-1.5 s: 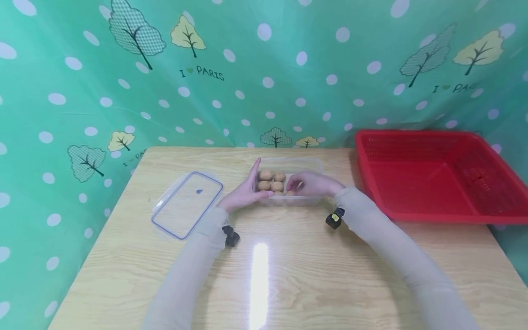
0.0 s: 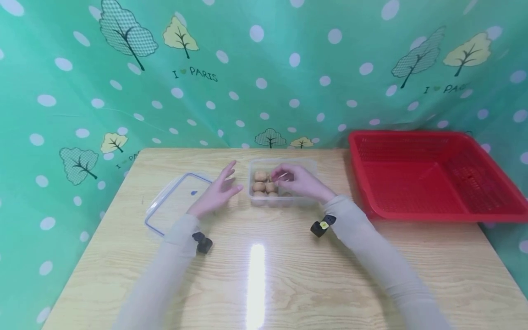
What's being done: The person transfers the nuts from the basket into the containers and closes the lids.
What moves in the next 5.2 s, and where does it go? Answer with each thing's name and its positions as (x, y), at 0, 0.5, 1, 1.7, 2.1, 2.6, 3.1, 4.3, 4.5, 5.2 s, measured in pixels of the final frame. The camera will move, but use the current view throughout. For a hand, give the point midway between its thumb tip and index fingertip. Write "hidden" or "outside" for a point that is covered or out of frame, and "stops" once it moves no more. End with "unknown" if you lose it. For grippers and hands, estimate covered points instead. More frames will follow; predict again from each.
clear plastic lid with blue rim: (179, 205) (179, 205) (179, 205) (179, 205) (179, 205) (182, 207) (186, 209) (226, 187) (233, 185) (249, 164)
left hand: (234, 173) (190, 169) (157, 179) (153, 189) (157, 190) (159, 191) (164, 194) (196, 179) (203, 179) (212, 173)
right hand: (271, 181) (253, 181) (246, 185) (217, 200) (206, 211) (202, 215) (206, 209) (251, 182) (261, 180) (283, 159)

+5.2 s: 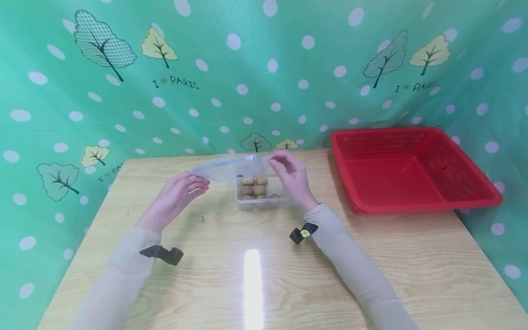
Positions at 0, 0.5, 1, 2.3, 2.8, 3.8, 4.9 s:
clear plastic lid with blue rim: (232, 168) (240, 166) (252, 172) (261, 197) (253, 175) (268, 176) (268, 178)
left hand: (197, 179) (207, 178) (216, 172) (231, 169) (217, 162) (231, 175) (232, 177)
right hand: (266, 161) (275, 151) (279, 160) (276, 172) (287, 167) (297, 165) (298, 167)

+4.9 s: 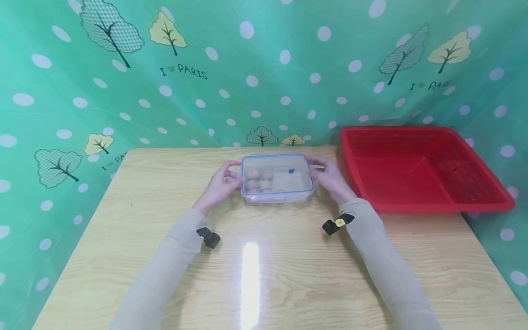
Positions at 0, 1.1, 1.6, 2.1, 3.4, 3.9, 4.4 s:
left hand: (239, 172) (237, 168) (237, 169) (234, 171) (237, 178) (237, 177) (252, 158)

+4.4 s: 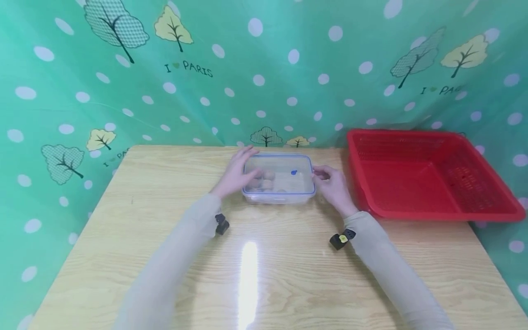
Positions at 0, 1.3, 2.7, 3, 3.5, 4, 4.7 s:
left hand: (256, 159) (267, 162) (269, 166) (269, 167) (267, 167) (267, 179) (266, 181)
right hand: (311, 172) (284, 159) (276, 166) stops

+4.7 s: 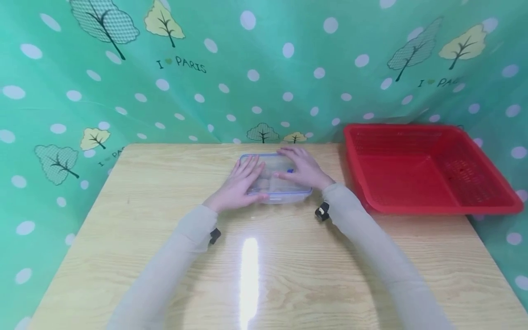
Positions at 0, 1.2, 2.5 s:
right hand: (273, 162) (276, 181) (277, 181)

